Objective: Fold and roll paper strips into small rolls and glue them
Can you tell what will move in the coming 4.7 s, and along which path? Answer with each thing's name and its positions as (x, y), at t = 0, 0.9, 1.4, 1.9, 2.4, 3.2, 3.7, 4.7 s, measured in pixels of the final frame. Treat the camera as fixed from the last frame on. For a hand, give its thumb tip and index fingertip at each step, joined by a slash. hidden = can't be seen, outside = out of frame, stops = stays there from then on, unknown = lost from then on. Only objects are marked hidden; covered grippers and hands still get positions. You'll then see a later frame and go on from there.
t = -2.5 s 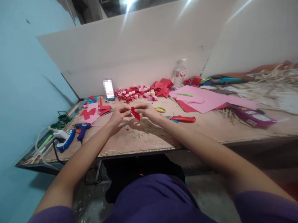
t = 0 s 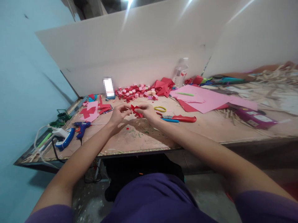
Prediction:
right hand: (134, 110)/(133, 110) (135, 111)/(134, 112) (135, 111)/(134, 112) (134, 111)/(133, 112) (134, 112)/(134, 113) (136, 114)/(135, 116) (136, 114)/(136, 117) (135, 110)/(134, 110)

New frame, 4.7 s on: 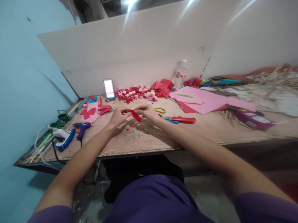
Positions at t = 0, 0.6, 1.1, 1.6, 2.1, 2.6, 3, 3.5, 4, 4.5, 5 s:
small folded red paper piece: (136, 115) (132, 117) (134, 116) (134, 116) (133, 118) (133, 115) (133, 114) (132, 111) (133, 109) stops
right hand: (135, 111)/(133, 111) (134, 112)/(134, 112) (134, 111)/(135, 111) (134, 112)/(134, 111) (133, 113)/(135, 113) (133, 112)/(134, 112) (133, 111)/(134, 112) (131, 116)/(135, 108) (131, 115)/(136, 107) (133, 111)/(138, 106) (132, 112)/(138, 105)

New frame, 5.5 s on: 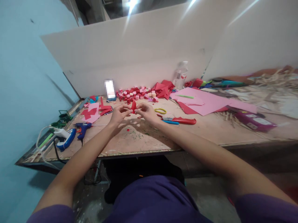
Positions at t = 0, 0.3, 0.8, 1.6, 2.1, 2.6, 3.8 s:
small folded red paper piece: (134, 108) (134, 108) (134, 109) (135, 110) (132, 113) (133, 114) (135, 113)

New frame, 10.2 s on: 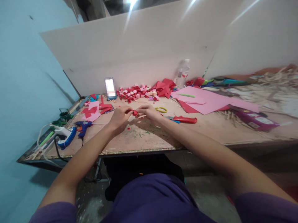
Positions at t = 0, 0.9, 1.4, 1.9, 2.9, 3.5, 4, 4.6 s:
right hand: (134, 111)/(136, 112) (135, 111)/(136, 112) (135, 110)/(137, 111) (135, 110)/(136, 110) (134, 112)/(135, 113) (133, 113)/(135, 113) (133, 112)/(135, 113) (133, 114)/(133, 117)

